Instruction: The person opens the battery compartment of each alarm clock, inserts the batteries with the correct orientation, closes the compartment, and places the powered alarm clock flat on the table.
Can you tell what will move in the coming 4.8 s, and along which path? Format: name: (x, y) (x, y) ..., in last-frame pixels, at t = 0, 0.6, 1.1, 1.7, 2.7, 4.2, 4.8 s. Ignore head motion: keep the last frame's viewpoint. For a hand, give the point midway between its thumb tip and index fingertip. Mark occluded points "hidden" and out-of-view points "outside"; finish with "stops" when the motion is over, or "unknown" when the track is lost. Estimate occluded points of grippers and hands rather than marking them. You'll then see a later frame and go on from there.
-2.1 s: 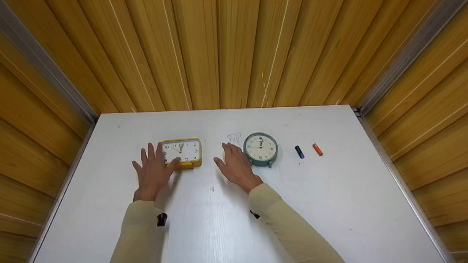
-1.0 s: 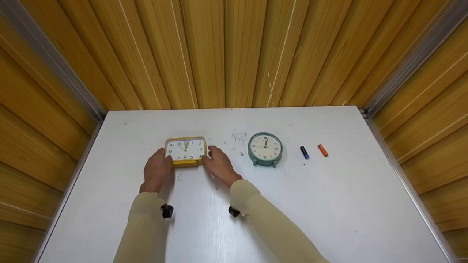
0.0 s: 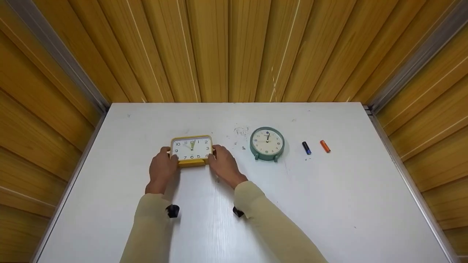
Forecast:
yellow rectangular alarm clock: (192, 150) (199, 159) (206, 166) (213, 173) (226, 182) stops
left hand: (175, 154) (183, 163) (191, 171) (198, 178) (211, 188) (207, 176) (208, 177)
right hand: (214, 153) (222, 163) (229, 169) (238, 177) (252, 187) (250, 179) (252, 178)

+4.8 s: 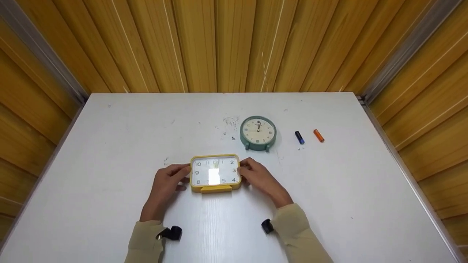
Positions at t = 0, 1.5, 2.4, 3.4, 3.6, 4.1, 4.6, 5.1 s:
yellow rectangular alarm clock: (215, 173) (219, 167) (218, 166) (220, 162) (225, 159) (230, 158) (237, 158) (237, 159)
left hand: (194, 169) (195, 163) (200, 162) (209, 162) (213, 161) (227, 163) (238, 166) (224, 162)
right hand: (242, 169) (246, 168) (228, 166) (229, 163) (234, 160) (241, 155) (242, 155) (249, 152)

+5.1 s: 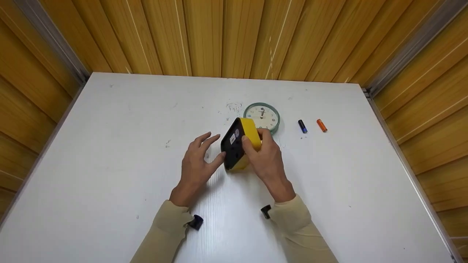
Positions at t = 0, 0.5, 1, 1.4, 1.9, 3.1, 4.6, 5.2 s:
yellow rectangular alarm clock: (240, 144) (245, 144) (242, 148) (241, 152) (241, 155) stops
black battery cover: hidden (243, 152) (244, 154) (244, 157) (242, 161) (241, 162) hidden hidden
left hand: (227, 147) (234, 158) (233, 160) (231, 163) (229, 164) (219, 157) stops
right hand: (252, 137) (265, 135) (264, 142) (263, 148) (267, 156) (267, 158) (244, 161) (241, 162)

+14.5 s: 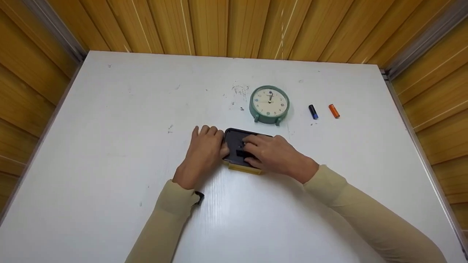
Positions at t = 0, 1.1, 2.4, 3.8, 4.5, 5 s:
black battery cover: (244, 153) (239, 148) (263, 141) (279, 140) (278, 148) (277, 148)
left hand: (227, 142) (218, 143) stops
right hand: (250, 157) (246, 152) (267, 141) (286, 143) (286, 152) (286, 153)

